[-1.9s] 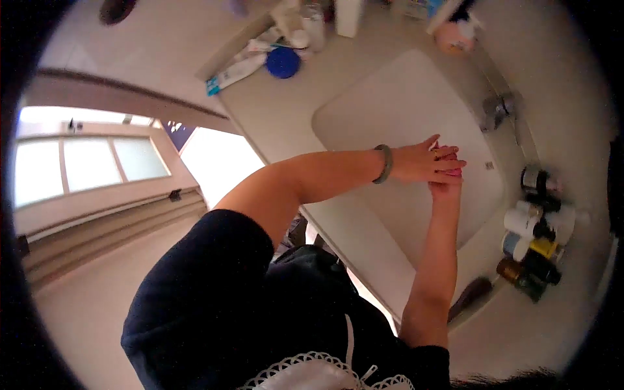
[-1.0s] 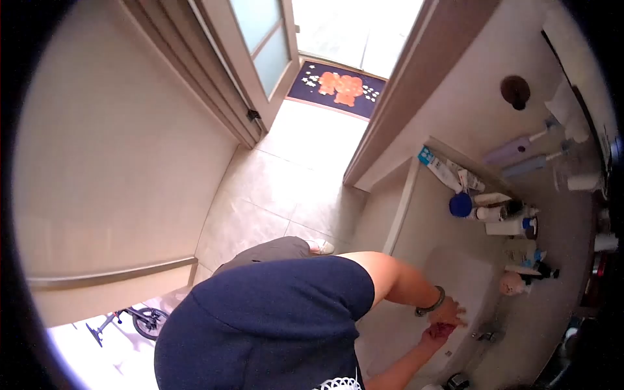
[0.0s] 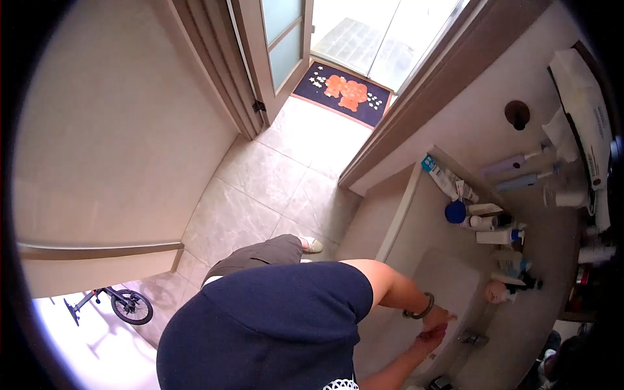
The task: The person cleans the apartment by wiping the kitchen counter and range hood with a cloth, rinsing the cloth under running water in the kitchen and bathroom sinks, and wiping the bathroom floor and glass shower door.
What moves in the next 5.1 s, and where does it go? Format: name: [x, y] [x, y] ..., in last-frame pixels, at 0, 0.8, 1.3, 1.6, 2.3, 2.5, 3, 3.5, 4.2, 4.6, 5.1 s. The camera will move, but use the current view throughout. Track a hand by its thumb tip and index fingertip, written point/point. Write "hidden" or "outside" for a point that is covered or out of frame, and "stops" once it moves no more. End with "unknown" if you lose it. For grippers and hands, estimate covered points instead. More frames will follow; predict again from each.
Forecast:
pink cleaning cloth: [435, 331] [450, 325] [448, 332] [456, 329] [160, 84] [147, 56] outside outside outside hidden outside
left hand: [428, 327]/[452, 327] [438, 327]/[438, 324] [448, 338]/[449, 321] [464, 321]/[463, 316] [165, 135]/[189, 127] [135, 69]/[163, 55] outside outside outside outside outside
right hand: [443, 327]/[433, 324] [454, 319]/[444, 324] [451, 332]/[449, 329] [461, 349]/[466, 335] [172, 103]/[171, 84] [168, 52]/[167, 45] outside outside outside unknown

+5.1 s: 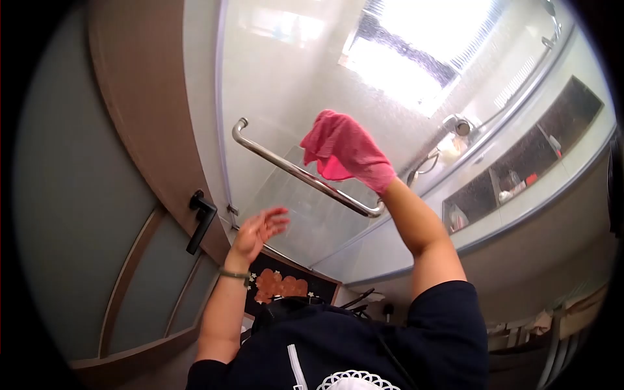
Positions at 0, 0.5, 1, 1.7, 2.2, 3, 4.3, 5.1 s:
pink cleaning cloth: [344, 149] [501, 215] [461, 184] [373, 103] [348, 178] [348, 179] [526, 210] [424, 242]
glass shower door with steel handle: [327, 127] [337, 129] [346, 146] [355, 146] [354, 140] [352, 140] [355, 138] [347, 130]
left hand: [264, 211]/[282, 208] [388, 228]/[378, 218] [377, 258]/[359, 249] [372, 260]/[356, 253] [366, 262]/[351, 255] [349, 251]/[336, 244] [367, 259]/[351, 251] [381, 219]/[384, 206]
right hand: [324, 138]/[322, 140] [513, 202]/[524, 199] [488, 171]/[486, 150] [370, 110]/[371, 84] [366, 140]/[335, 134] [338, 138]/[331, 138] [535, 189]/[532, 174] [421, 224]/[411, 213]

